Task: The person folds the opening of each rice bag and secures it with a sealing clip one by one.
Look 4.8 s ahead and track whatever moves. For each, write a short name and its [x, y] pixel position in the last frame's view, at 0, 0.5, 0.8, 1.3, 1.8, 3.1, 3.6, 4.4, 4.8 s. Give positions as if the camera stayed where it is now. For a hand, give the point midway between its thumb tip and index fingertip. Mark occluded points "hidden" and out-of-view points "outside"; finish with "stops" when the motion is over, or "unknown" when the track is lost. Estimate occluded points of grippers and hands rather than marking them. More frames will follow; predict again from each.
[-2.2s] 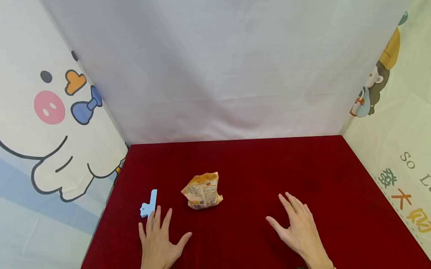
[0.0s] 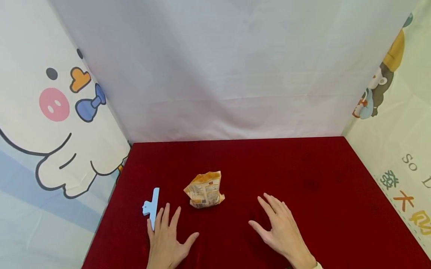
right hand: [250, 206] [248, 206] [247, 205] [246, 205] [245, 204] [240, 202] [238, 201] [235, 199] [233, 198]

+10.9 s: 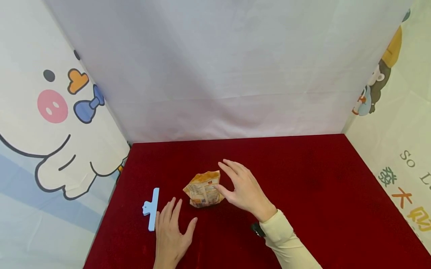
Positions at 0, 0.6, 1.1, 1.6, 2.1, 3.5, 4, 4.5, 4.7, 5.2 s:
left hand: [188, 205] [188, 203] [187, 203] [184, 200] [183, 199] [186, 187] [192, 182] [195, 176] stops
right hand: [215, 173] [211, 172] [209, 172] [206, 171] [203, 172] [198, 173] [200, 174] stops

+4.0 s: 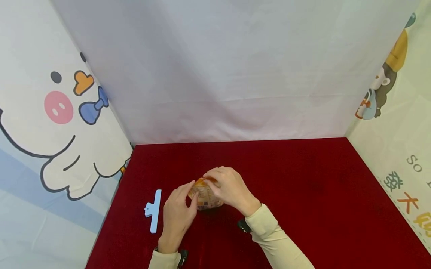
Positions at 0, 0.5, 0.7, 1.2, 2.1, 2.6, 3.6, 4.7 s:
left hand: [195, 184] [199, 178] [199, 178] [200, 177] stops

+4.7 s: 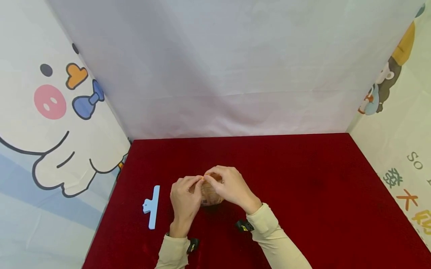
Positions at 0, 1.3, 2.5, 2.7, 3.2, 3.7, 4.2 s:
left hand: [201, 176] [199, 178] [195, 181] [196, 181] [196, 181] [192, 183] [191, 183]

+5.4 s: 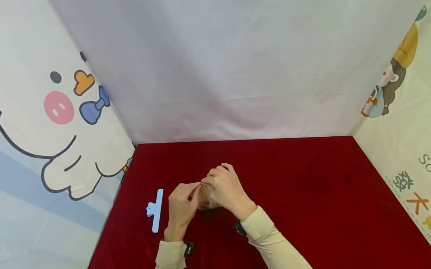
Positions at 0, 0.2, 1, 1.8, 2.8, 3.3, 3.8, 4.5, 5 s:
left hand: [199, 181] [200, 182] [199, 184] [195, 186] [190, 190] [190, 190] [193, 189] [201, 184] [200, 184]

